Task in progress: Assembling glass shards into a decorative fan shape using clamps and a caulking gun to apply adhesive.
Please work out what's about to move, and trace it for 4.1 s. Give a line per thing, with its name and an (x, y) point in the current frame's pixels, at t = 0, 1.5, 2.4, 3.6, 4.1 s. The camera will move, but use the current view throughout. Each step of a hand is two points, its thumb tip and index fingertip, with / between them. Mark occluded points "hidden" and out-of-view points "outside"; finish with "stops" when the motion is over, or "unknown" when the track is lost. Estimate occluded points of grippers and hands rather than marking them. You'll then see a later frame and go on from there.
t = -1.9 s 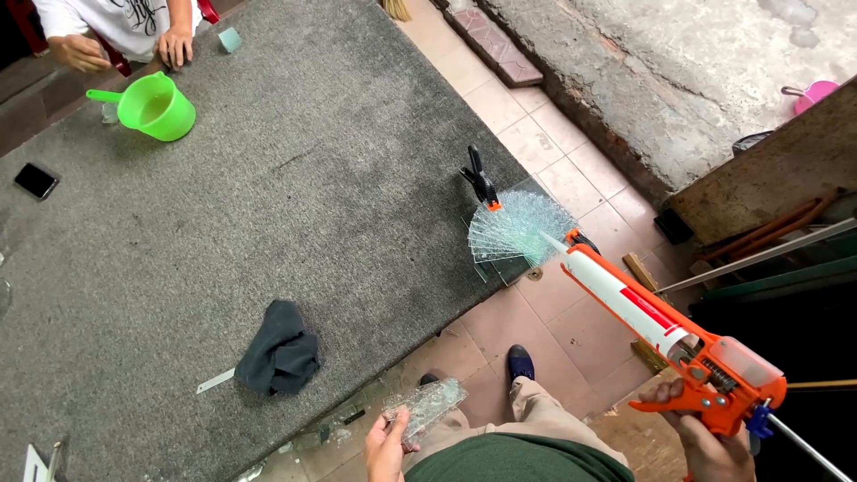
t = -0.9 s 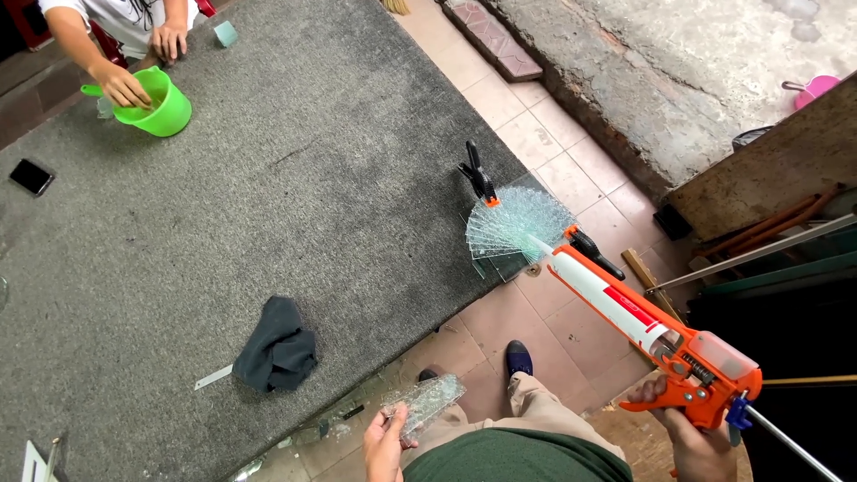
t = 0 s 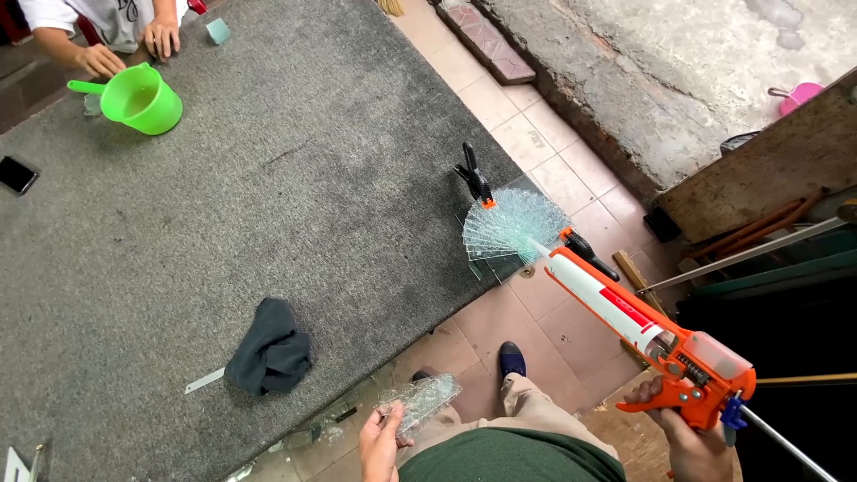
orange caulking gun: (641, 329) (329, 244) stops
small bunch of glass strips: (420, 400) (357, 433) (523, 263) (516, 256) (517, 255)
left hand: (400, 407)/(399, 403) (331, 443)/(336, 447) (492, 272)/(493, 278) (488, 268)/(476, 268) (488, 264)/(476, 265)
right hand: (653, 403)/(648, 390) (342, 300)/(346, 286) (562, 247)/(559, 243) (548, 238)/(547, 235) (548, 239)/(548, 237)

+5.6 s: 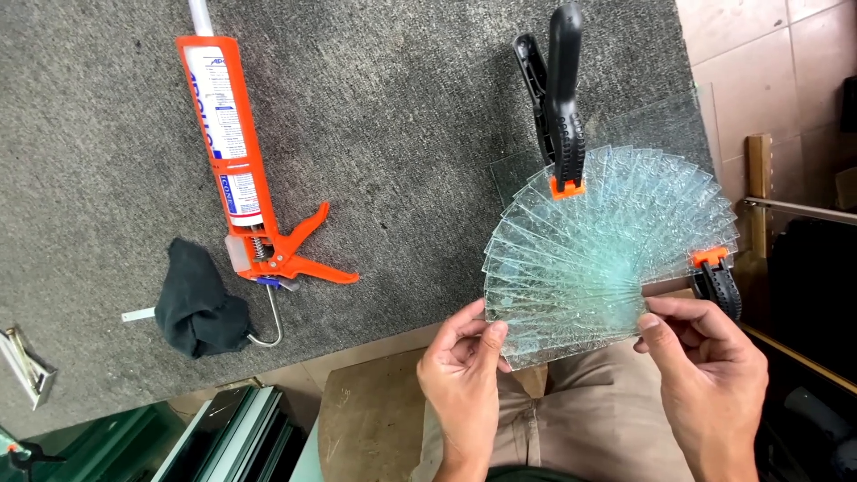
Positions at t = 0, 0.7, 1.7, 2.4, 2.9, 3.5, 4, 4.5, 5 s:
left hand: (502, 324)/(487, 302) (499, 321)/(488, 304) (501, 321)/(490, 304) (501, 322)/(489, 308) (484, 312)/(480, 303) (489, 301)/(489, 302) (488, 299)/(489, 304) (487, 296)/(490, 302) (478, 299)/(478, 301)
right hand: (644, 317)/(648, 306) (645, 315)/(643, 308) (641, 306)/(643, 298) (644, 306)/(643, 297) (646, 305)/(643, 298) (641, 306)/(641, 298) (642, 305)/(640, 293) (660, 305)/(649, 294) (637, 319)/(644, 326)

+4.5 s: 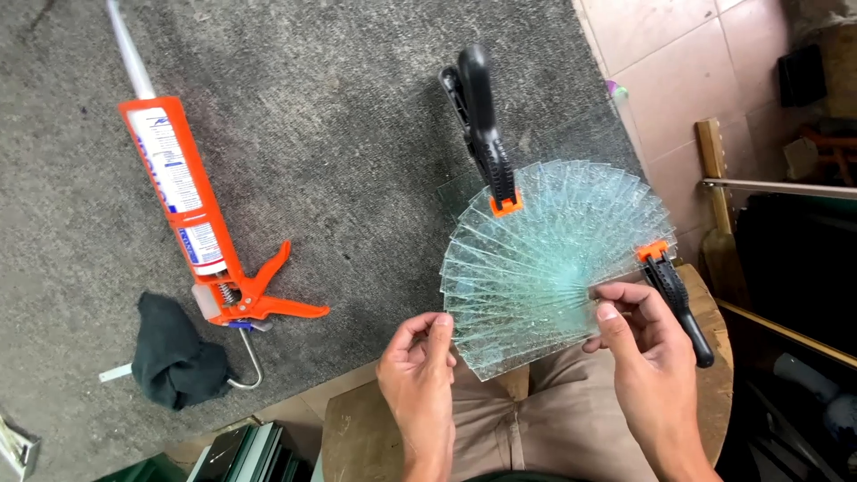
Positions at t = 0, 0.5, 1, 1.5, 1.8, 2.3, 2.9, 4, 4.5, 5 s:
small bunch of glass strips: (525, 333) (511, 332) (506, 332) (507, 330) (508, 331) (509, 333) (511, 336) (514, 337) (492, 341) (494, 339)
left hand: (447, 316)/(451, 320) (440, 319)/(441, 320) (435, 321)/(434, 326) (437, 322)/(435, 326) (440, 322)/(436, 326) (443, 324)/(437, 318) (445, 324)/(438, 318) (442, 325)/(436, 320) (422, 337)/(411, 330) (423, 336)/(413, 331)
right hand: (603, 306)/(594, 297) (588, 321)/(595, 326) (590, 317)/(599, 334) (592, 318)/(600, 335) (593, 318)/(601, 334) (594, 319)/(593, 323) (590, 320)/(589, 327) (610, 325)/(595, 322) (580, 330)/(582, 330) (586, 326)/(588, 333)

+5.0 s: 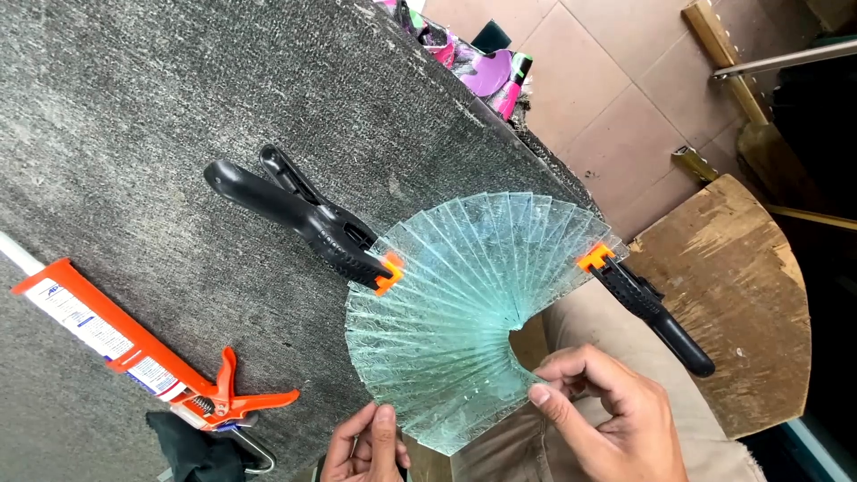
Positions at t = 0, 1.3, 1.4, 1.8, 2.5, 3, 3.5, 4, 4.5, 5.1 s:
small bunch of glass strips: (458, 400) (463, 405) (467, 405) (493, 415) stops
left hand: (388, 411)/(379, 404) (369, 420)/(369, 404) (369, 429)/(371, 410) (403, 454)/(407, 435) (421, 466)/(421, 435) (420, 463)/(422, 431) (414, 481)/(410, 455) (412, 448)/(386, 409) (433, 457)/(453, 473) outside/(403, 473)
right hand: (535, 386)/(542, 391) (548, 383)/(546, 367) (554, 379)/(551, 358) (598, 360)/(581, 338) (562, 400)/(557, 365) (561, 403)/(553, 366) (604, 480)/(574, 424) outside/(716, 457) outside/(686, 463) (651, 457)/(603, 420)

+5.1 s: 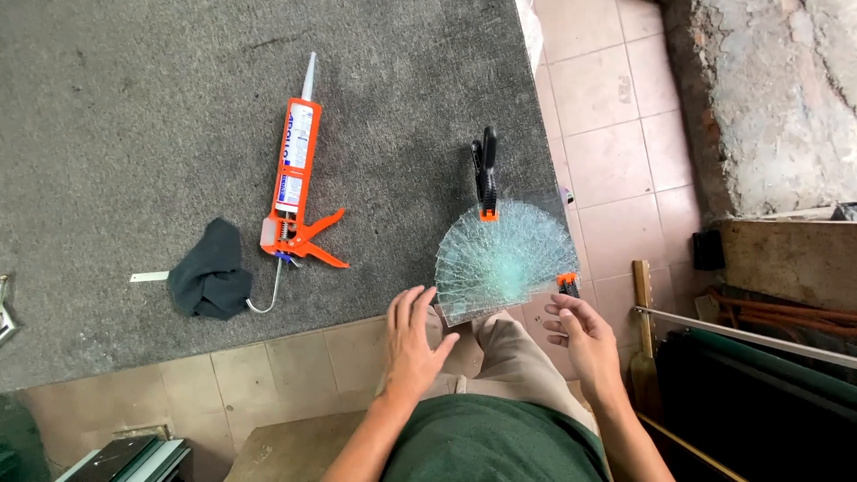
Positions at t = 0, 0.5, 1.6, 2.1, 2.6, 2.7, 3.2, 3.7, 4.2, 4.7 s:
left hand: (456, 334)/(433, 289) (463, 323)/(464, 282) (459, 322)/(464, 280) (457, 327)/(436, 271) (455, 325)/(433, 266) (455, 325)/(434, 267) (457, 325)/(436, 266) (463, 319)/(439, 265) stops
right hand: (567, 312)/(550, 300) (533, 300)/(533, 290) (534, 301)/(532, 304) (535, 302)/(532, 304) (534, 303)/(530, 306) (534, 303)/(531, 306) (536, 303)/(533, 307) (538, 289)/(531, 289) (530, 293)/(527, 295) (543, 293)/(532, 293)

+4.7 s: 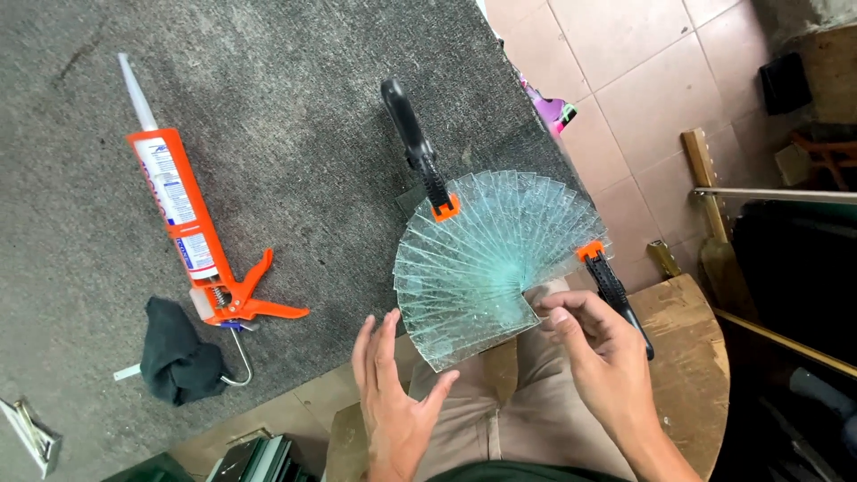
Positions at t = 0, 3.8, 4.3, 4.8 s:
right hand: (557, 312)/(543, 313) outside outside outside

